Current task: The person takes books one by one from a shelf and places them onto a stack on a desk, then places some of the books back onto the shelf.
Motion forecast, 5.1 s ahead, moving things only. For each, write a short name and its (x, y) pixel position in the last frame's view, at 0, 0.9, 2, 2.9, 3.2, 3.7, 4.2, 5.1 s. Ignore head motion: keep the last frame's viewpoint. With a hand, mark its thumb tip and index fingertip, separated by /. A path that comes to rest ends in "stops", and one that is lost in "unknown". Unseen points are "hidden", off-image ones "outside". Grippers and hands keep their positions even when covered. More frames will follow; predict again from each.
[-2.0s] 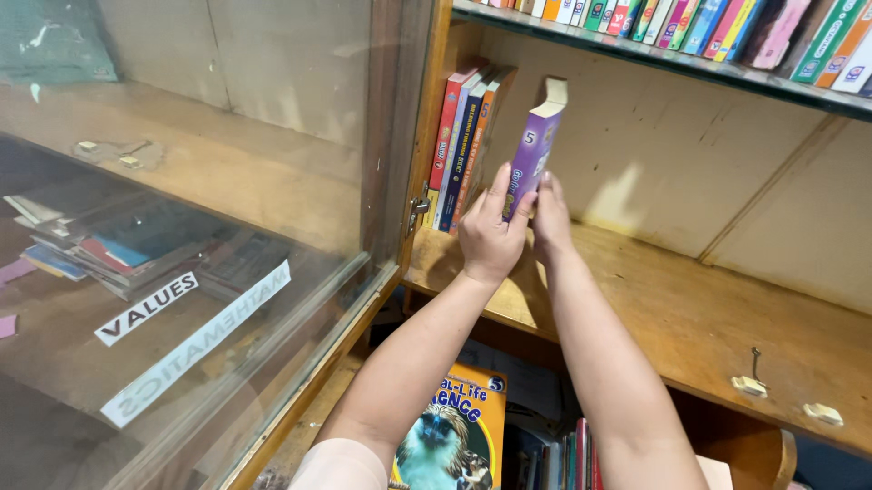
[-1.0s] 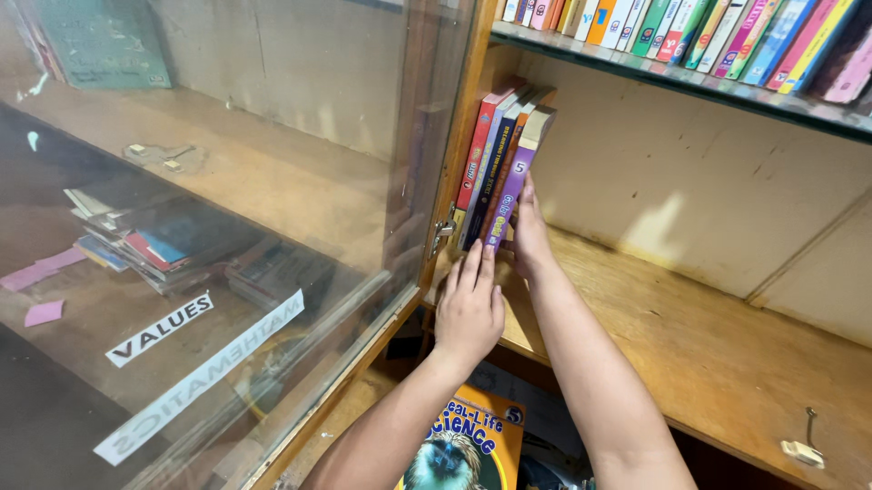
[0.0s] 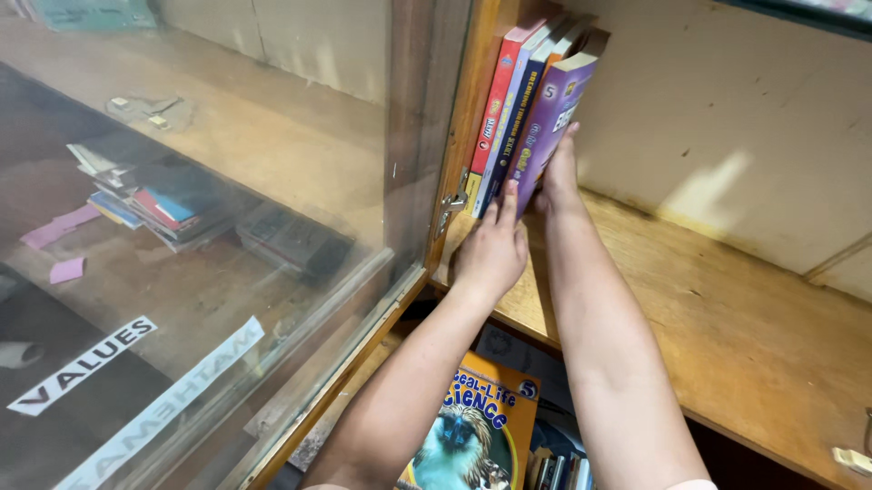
orange Real-Life Science book: (473, 430) (473, 430) (479, 428) (486, 421) (520, 417) (603, 381) (821, 313) (668, 166)
left hand: (518, 239)/(515, 189) (527, 240)/(526, 186) (428, 400)/(429, 385) (448, 419)/(444, 382) (457, 429)/(456, 384) (495, 374)/(492, 320) (582, 267)/(582, 184) (621, 249)/(616, 210)
right hand: (568, 116)/(528, 126) (578, 131)/(552, 136) (542, 479)/(547, 453) (543, 469)/(573, 454) (564, 453)/(564, 429) (676, 446)/(671, 411) outside (660, 189)/(654, 161)

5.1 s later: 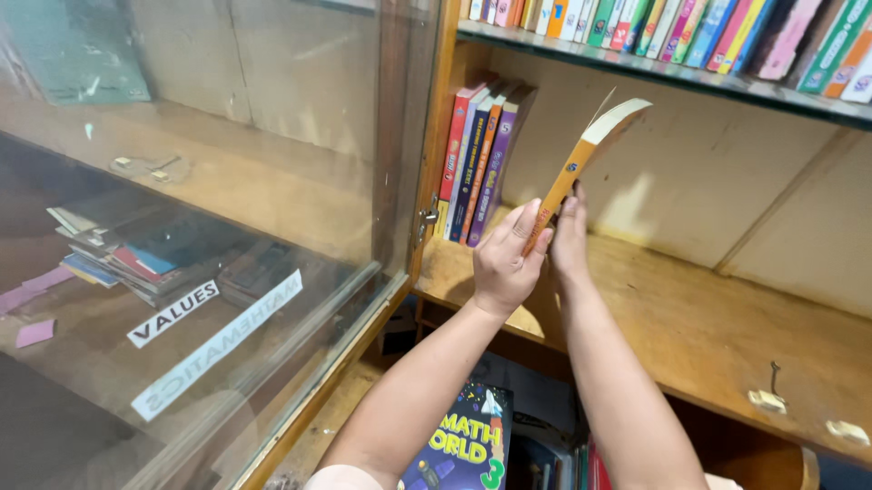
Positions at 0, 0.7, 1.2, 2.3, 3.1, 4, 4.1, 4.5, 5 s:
orange Real-Life Science book: (572, 170) (509, 154) (512, 153) (519, 156) stops
dark Math World 3 book: (461, 442) (461, 442) (461, 442) (461, 442) (461, 442) (460, 419) (462, 422) (449, 438) (465, 432)
left hand: (553, 231)/(544, 202) (505, 223)/(489, 198) (485, 242)/(479, 249) (502, 244)/(492, 246) (409, 433)/(412, 435) (416, 447)/(410, 426) (420, 455)/(409, 434) outside/(395, 461) outside/(401, 460)
right hand: (578, 195)/(574, 179) (512, 169)/(511, 161) (513, 165)/(504, 176) (529, 230)/(520, 226) outside/(513, 485) outside/(525, 484) outside/(521, 486) outside outside/(514, 482)

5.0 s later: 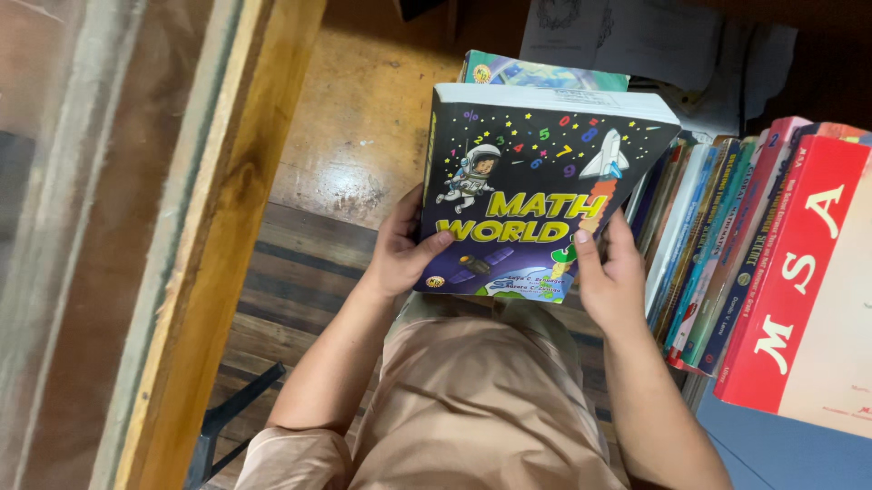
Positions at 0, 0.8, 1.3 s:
left hand: (458, 247)/(439, 190) (668, 7)/outside unknown
right hand: (577, 239)/(603, 197) outside unknown

